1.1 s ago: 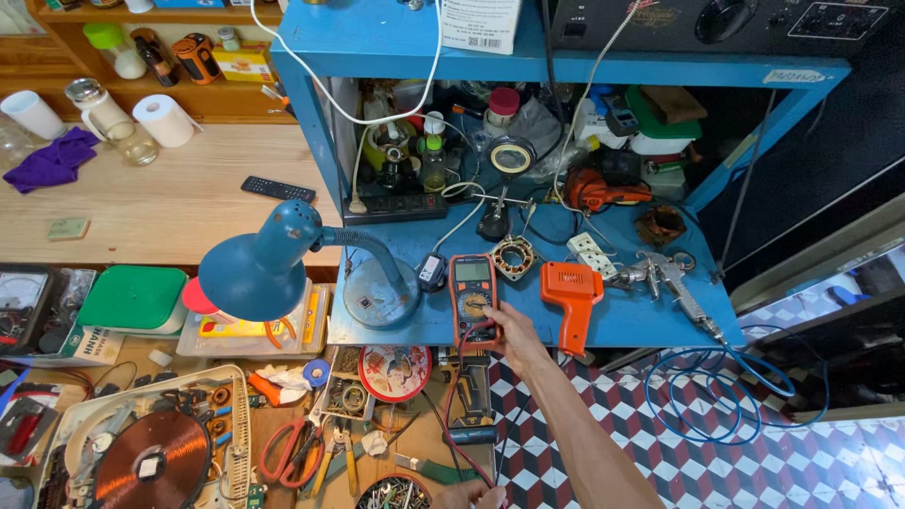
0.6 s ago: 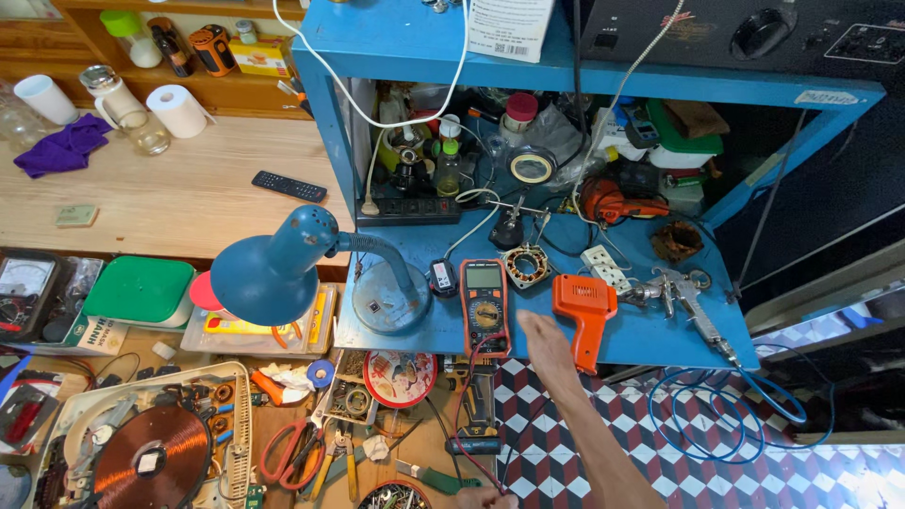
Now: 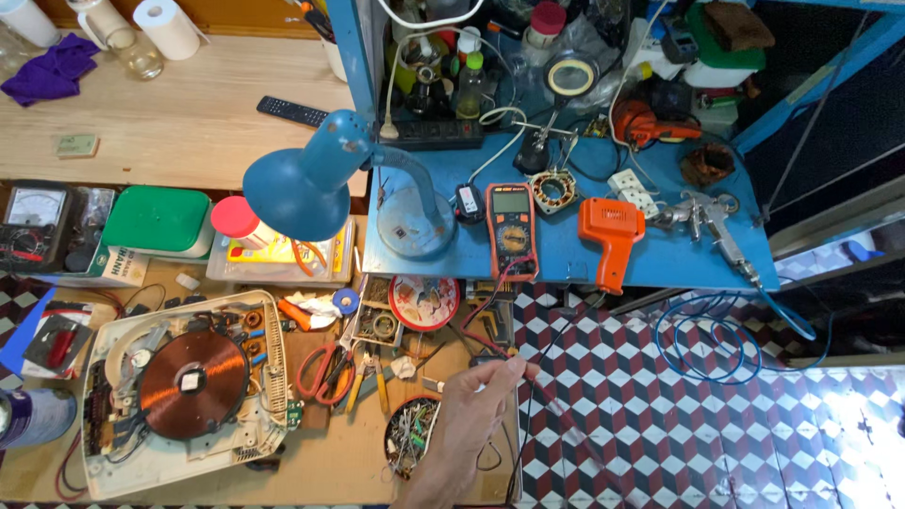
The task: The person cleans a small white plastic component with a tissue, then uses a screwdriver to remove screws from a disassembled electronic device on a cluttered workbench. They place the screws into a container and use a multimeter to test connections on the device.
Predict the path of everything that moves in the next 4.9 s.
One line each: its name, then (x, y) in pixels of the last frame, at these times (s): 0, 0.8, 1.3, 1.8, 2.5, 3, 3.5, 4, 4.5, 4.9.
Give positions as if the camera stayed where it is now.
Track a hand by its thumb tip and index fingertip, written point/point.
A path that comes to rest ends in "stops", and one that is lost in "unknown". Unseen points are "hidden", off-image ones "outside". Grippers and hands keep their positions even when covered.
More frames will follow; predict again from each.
red multimeter test lead: (488, 344) (510, 299) stops
dark metal tweezers: hidden hidden hidden (432, 373) (319, 448) (289, 468) (279, 466) (278, 469) stops
left hand: (516, 365)/(535, 382) (338, 454)/(350, 448) (350, 376)/(355, 364) (303, 500)/(314, 491) (254, 497)/(263, 490) (256, 475)/(255, 480) stops
right hand: (739, 456)/(713, 459) (575, 373)/(575, 366) (446, 383)/(440, 368) (458, 376)/(453, 367) (302, 460)/(307, 453) (279, 467)/(285, 462) (271, 466)/(278, 458) (270, 468)/(277, 460) (266, 475)/(273, 465) (266, 474)/(273, 466)

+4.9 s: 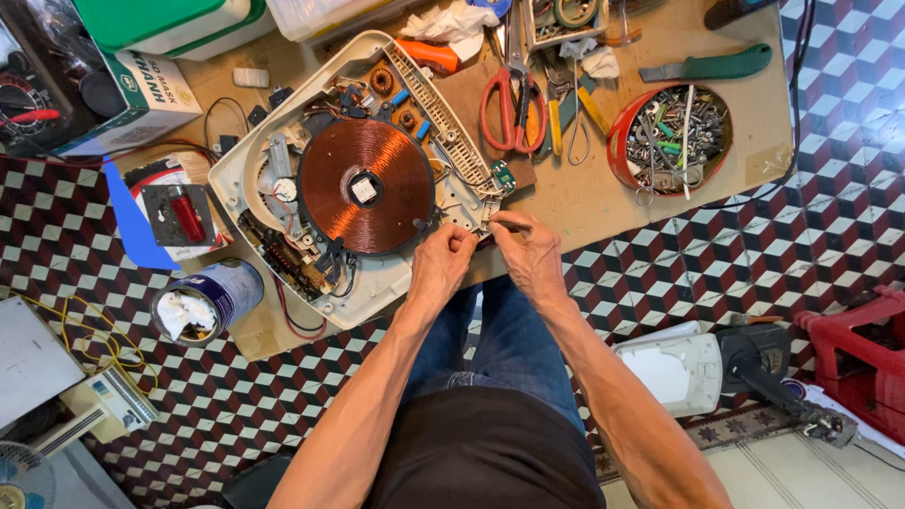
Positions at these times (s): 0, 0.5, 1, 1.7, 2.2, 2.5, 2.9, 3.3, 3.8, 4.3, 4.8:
dark metal tweezers: (506, 223) (592, 172) (595, 169) stops
steel ring-handled forceps: (578, 126) (578, 126) (578, 126) (666, 157) (677, 134) (634, 156) (614, 168) (626, 150) (622, 181) (633, 175) (582, 188)
small crumpled white tissue: (578, 48) (578, 48) (578, 48) (578, 48) (578, 48) (578, 48) (578, 48) (578, 48) (596, 52) (602, 68) (560, 138)
left hand: (474, 235)/(469, 243) (475, 232)/(471, 243) (479, 231)/(475, 260) (579, 201)/(572, 208) (660, 152)/(636, 135) (635, 132)/(642, 135) (618, 128)/(631, 134) (623, 113)/(633, 130) (575, 76)/(577, 62) (591, 81)/(584, 79) (542, 140)/(543, 145)
right hand: (499, 228)/(499, 218) (582, 184)/(595, 176) (605, 168)/(606, 155) (675, 178)/(689, 168) (705, 165)/(705, 151) (637, 204)/(664, 166) (645, 178)/(675, 139) (626, 186)/(645, 141) (628, 209)/(609, 206) (615, 198)/(608, 206) (564, 239)/(572, 224)

